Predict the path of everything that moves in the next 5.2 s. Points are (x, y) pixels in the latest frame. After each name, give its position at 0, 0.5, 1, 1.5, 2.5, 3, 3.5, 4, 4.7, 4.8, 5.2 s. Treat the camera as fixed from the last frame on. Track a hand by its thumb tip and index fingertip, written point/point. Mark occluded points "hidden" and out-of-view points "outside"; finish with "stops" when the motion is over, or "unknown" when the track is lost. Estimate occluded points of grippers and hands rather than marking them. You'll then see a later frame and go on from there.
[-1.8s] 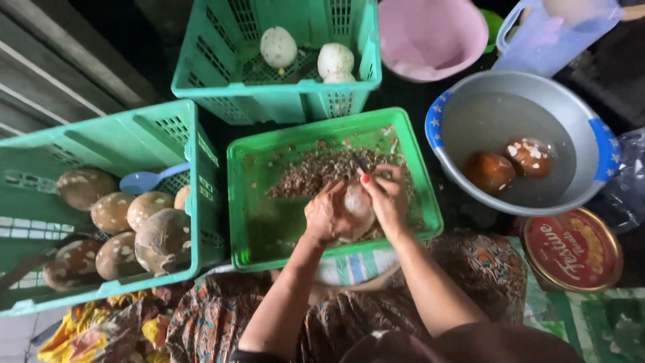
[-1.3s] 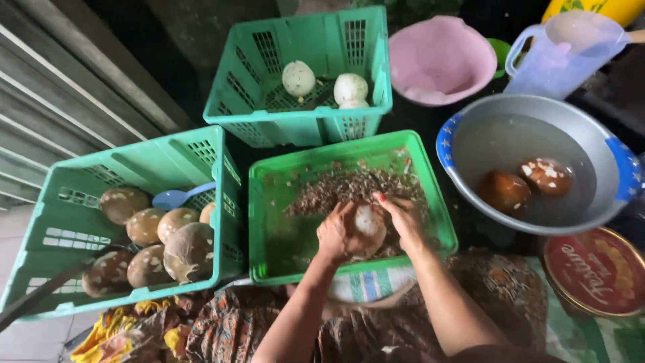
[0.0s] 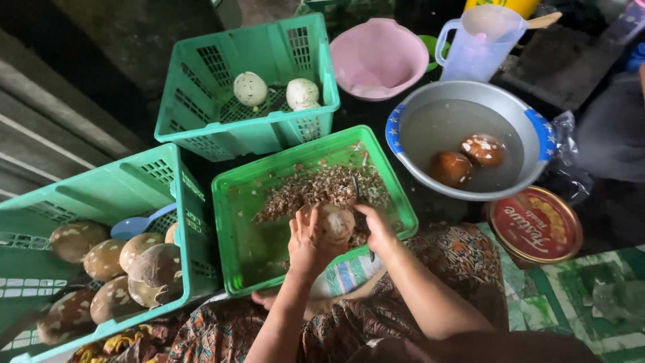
partly peeled coconut: (334, 226) (335, 226) (332, 223) (335, 226) (342, 231) (340, 228) (340, 227) (330, 223) (315, 236) (319, 236) (325, 224)
small dark knife: (357, 194) (351, 196) (346, 195) (348, 195) (350, 195) (350, 195) (351, 193) (331, 203) (299, 220) (307, 212) (338, 186)
left hand: (347, 250)/(320, 204) (346, 254)/(312, 205) (348, 248)/(306, 207) (348, 251)/(306, 215) (355, 259)/(334, 202) (354, 254)/(331, 202) (356, 252)/(329, 202) (349, 239)/(317, 216) (328, 234)/(314, 214) (335, 240)/(314, 217) (337, 244)/(310, 211)
right hand: (350, 200)/(355, 204) (347, 201)/(343, 207) (343, 202)/(340, 209) (344, 211)/(341, 208) (350, 204)/(342, 216) (347, 207)/(343, 212) (349, 209)/(344, 212) (346, 185)/(345, 187) (313, 224)/(313, 218) (319, 215)/(319, 211) (339, 191)/(338, 195)

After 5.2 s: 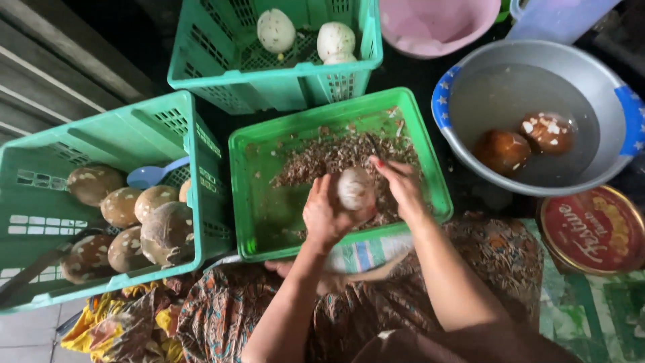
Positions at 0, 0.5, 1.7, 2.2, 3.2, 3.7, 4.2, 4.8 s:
partly peeled coconut: (354, 192) (349, 196) (333, 204) (321, 189) (344, 200) (330, 191) (326, 188) (329, 198)
small dark knife: (374, 151) (375, 154) hidden (352, 173) (370, 171) (359, 162) (351, 163) hidden
broken white coconut piece: hidden hidden (364, 201) (353, 204) (414, 173) stops
left hand: (364, 215)/(340, 175) (371, 226)/(345, 169) (348, 224)/(322, 182) (345, 200)/(306, 169) (363, 222)/(345, 180) (347, 211)/(321, 164) (344, 204)/(322, 167) (339, 222)/(331, 184)
right hand: (374, 157)/(372, 161) (375, 161)/(368, 157) (364, 173)/(361, 174) (353, 195)/(357, 177) (370, 184)/(369, 173) (361, 177)/(359, 176) (355, 179)/(359, 173) (349, 178)/(343, 176)

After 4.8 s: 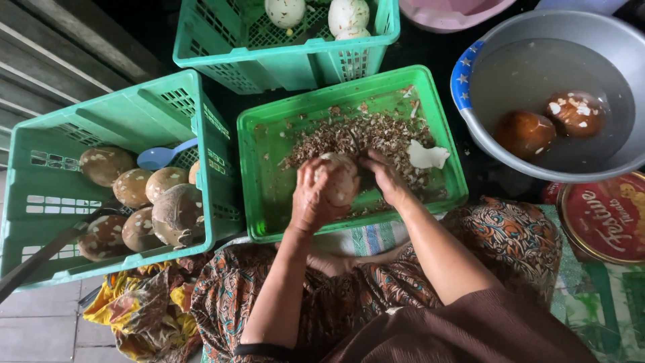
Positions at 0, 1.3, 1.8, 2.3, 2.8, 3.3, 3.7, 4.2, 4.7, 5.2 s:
partly peeled coconut: (336, 182) (350, 191) (351, 192) (347, 187) (345, 193) (349, 188) (349, 193) (345, 191) (348, 187) (353, 184)
small dark knife: hidden (359, 148) (351, 155) (367, 145) (345, 169) (350, 163) (354, 159) (343, 165) (365, 145) (367, 153)
left hand: (346, 206)/(338, 167) (370, 201)/(349, 167) (366, 199)/(351, 167) (365, 207)/(346, 157) (354, 187)/(342, 173) (362, 201)/(343, 172) (367, 207)/(348, 171) (353, 185)/(344, 170) (367, 204)/(342, 166) (371, 200)/(342, 162)
right hand: (357, 161)/(350, 159) (360, 160)/(350, 157) (352, 162)/(358, 158) (367, 152)/(364, 149) (346, 178)/(347, 177) (351, 168)/(351, 168) (352, 165)/(357, 162) (347, 176)/(350, 178) (365, 155)/(360, 149) (359, 158)/(360, 160)

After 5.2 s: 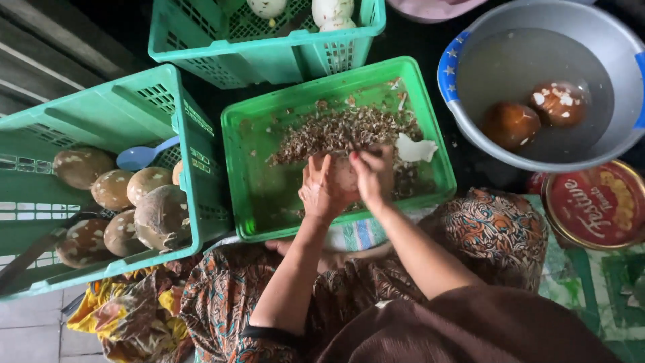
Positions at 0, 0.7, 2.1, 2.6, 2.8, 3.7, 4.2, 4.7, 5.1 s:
partly peeled coconut: (342, 178) (340, 181) (353, 172) (359, 174) (358, 173) (364, 166) (367, 162) stops
small dark knife: (355, 147) (335, 150) hidden (383, 146) (386, 149) (387, 151) (393, 155) (403, 147) (406, 146)
left hand: (360, 194)/(330, 156) (357, 196)/(337, 161) (322, 155)/(322, 146) (336, 166)/(337, 146) (343, 172)/(333, 147) (382, 184)/(347, 149) (386, 191)/(354, 142) (384, 181)/(359, 143) (384, 184)/(360, 145)
right hand: (347, 152)/(348, 154) (340, 161)/(345, 158) (375, 154)/(374, 150) (389, 163)/(380, 169) (390, 161)/(379, 159) (392, 161)/(381, 155) (393, 162)/(384, 157) (398, 156)/(393, 155) (400, 154)/(396, 155)

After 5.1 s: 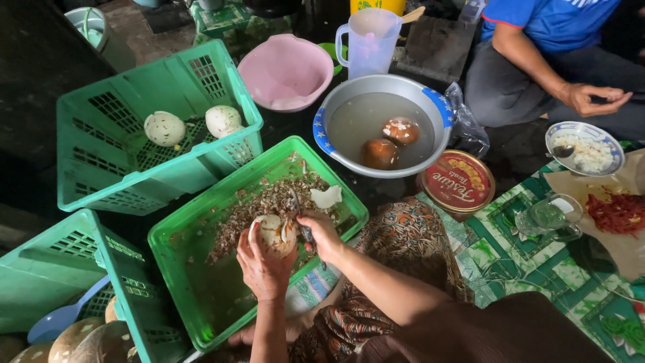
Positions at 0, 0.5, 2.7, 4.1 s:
partly peeled coconut: (273, 237) (266, 238) (262, 243) (259, 234)
right hand: (298, 219)/(295, 220) (305, 217)/(302, 218) (271, 223)/(276, 211) (264, 220)/(256, 212)

